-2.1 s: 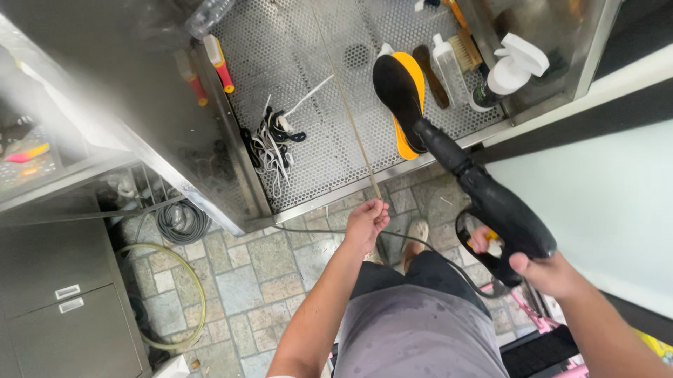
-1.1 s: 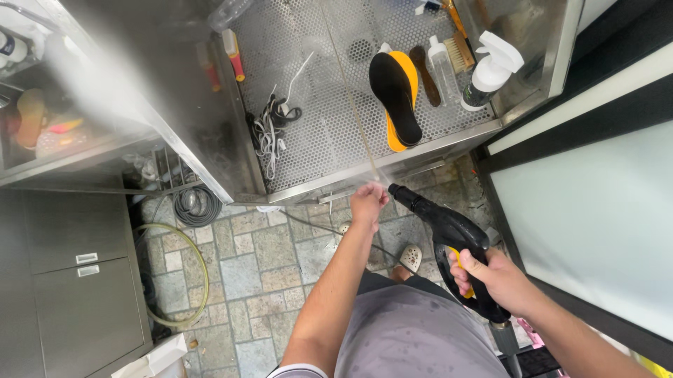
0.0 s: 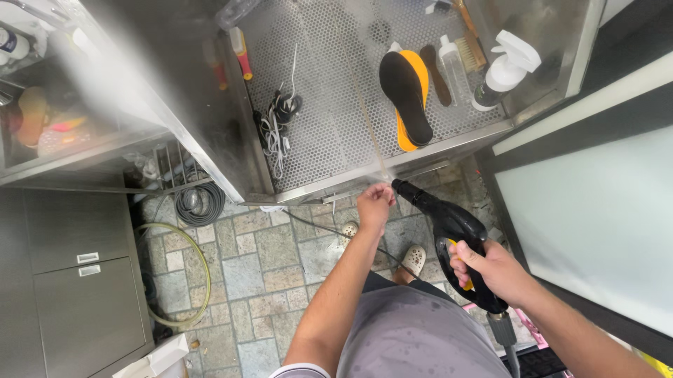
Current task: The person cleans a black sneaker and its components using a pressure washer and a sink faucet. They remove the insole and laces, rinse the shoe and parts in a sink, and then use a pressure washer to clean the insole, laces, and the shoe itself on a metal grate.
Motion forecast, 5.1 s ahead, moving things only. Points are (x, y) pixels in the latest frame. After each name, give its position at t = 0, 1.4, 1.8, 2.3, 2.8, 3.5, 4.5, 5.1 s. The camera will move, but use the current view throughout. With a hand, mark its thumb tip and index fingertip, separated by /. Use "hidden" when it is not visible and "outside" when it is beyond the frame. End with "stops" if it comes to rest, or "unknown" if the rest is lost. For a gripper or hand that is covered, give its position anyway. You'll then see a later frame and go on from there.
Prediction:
black pressure washer gun: (455, 228) (443, 199) (433, 171) (400, 143) (404, 142) (432, 161) (432, 206) (422, 178)
tan shoelace: (368, 124) (363, 122) (365, 116) (368, 110) (371, 103) (361, 105) (366, 126) (371, 126)
left hand: (389, 188)/(391, 187) (388, 193)/(389, 192) (389, 190)/(389, 187) (393, 181)/(395, 179) (397, 176)/(398, 176) (381, 165)/(387, 167) (383, 175)/(388, 178) (387, 175)/(392, 178)
right hand: (457, 242)/(451, 256) (442, 212)/(441, 225) (424, 201)/(425, 192) (392, 166)/(398, 157) (398, 164)/(401, 156) (423, 177)/(427, 184) (425, 221)/(435, 239) (413, 189)/(426, 209)

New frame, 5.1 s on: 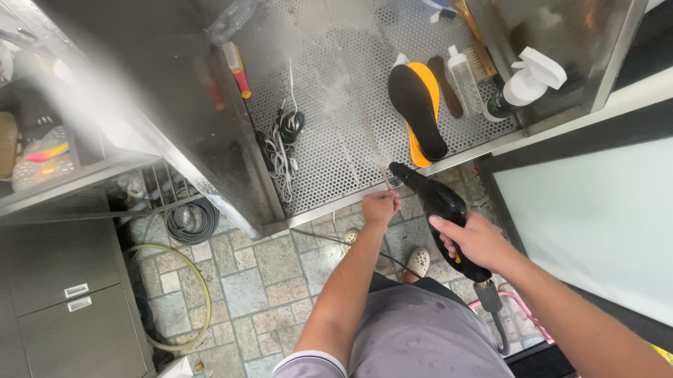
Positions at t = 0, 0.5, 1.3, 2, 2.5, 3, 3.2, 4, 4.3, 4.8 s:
black pressure washer gun: (442, 207) (423, 161) (407, 144) (397, 64) (404, 99) (389, 42) (389, 68) (392, 98) (392, 96) (406, 69)
tan shoelace: (373, 142) (376, 144) (373, 145) (371, 116) (373, 124) (366, 107) (369, 107) (359, 68) (358, 77) (352, 96)
left hand: (393, 192)/(398, 195) (396, 191)/(402, 194) (393, 184)/(398, 189) (396, 183)/(400, 186) (396, 180)/(401, 185) (394, 180)/(400, 186) (399, 172)/(406, 176) (371, 108)/(375, 113) (365, 76)/(366, 81) (354, 98)/(359, 101)
right hand: (433, 220)/(447, 239) (414, 174)/(427, 191) (397, 156)/(414, 177) (385, 80)/(400, 98) (393, 112)/(408, 127) (382, 72)/(389, 79) (382, 101)/(386, 97) (390, 125)/(394, 117) (389, 125)/(393, 115) (400, 92)/(406, 100)

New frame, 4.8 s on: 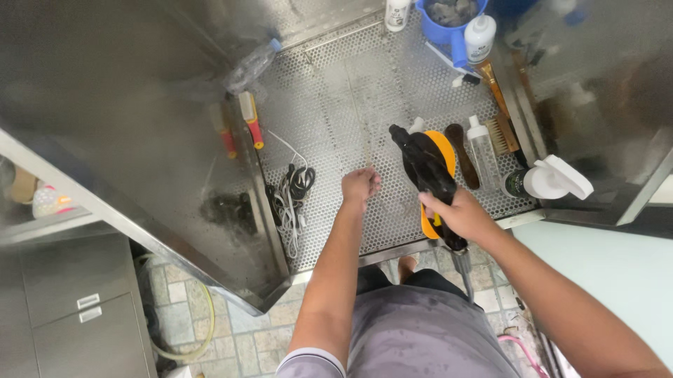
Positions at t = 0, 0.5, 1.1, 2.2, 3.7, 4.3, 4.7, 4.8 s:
black pressure washer gun: (431, 175) (446, 184) (420, 133) (399, 49) (438, 150) (436, 163) (430, 173) (430, 172)
tan shoelace: (370, 168) (373, 160) (374, 158) (376, 153) (360, 137) (360, 153) stops
left hand: (373, 170)/(377, 173) (379, 166)/(380, 173) (381, 165)/(381, 172) (382, 168)/(377, 177) (361, 144)/(358, 142) (359, 155)/(368, 155) (364, 156)/(374, 159) (365, 157)/(374, 160)
right hand: (423, 201)/(428, 205) (434, 200)/(449, 220) (405, 148)/(419, 165) (384, 64)/(396, 79) (431, 172)/(434, 179) (430, 183)/(439, 199) (420, 190)/(434, 206) (420, 189)/(435, 205)

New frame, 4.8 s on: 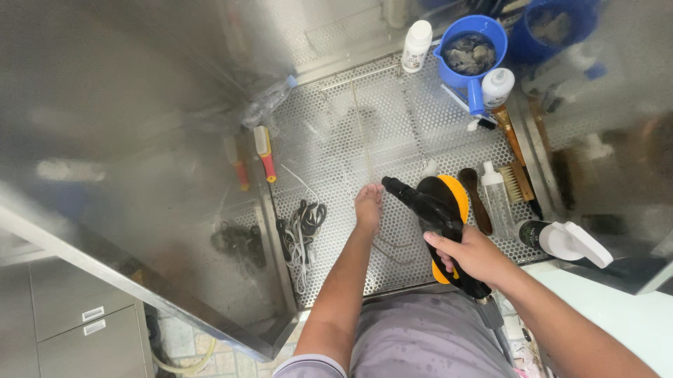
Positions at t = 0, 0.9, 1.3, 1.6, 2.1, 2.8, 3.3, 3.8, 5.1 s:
black pressure washer gun: (439, 218) (428, 131) (427, 172) (441, 218) (446, 230) (452, 215) (455, 215) (463, 210) (494, 196)
tan shoelace: (371, 183) (374, 177) (375, 178) (372, 184) (349, 217) (385, 207) (386, 219) (383, 201) (444, 205)
left hand: (373, 185)/(382, 189) (376, 182)/(384, 186) (377, 180)/(386, 184) (373, 185)/(382, 189) (348, 225)/(352, 223) (391, 216)/(383, 213) (397, 256)/(388, 249) (388, 200)/(386, 187) (436, 207)/(427, 194)
right hand: (428, 236)/(442, 253) (414, 149)/(424, 166) (413, 188)/(429, 204) (429, 237)/(441, 253) (438, 254)/(442, 259) (448, 232)/(451, 231) (451, 232)/(458, 220) (460, 231)/(468, 221) (490, 214)/(513, 205)

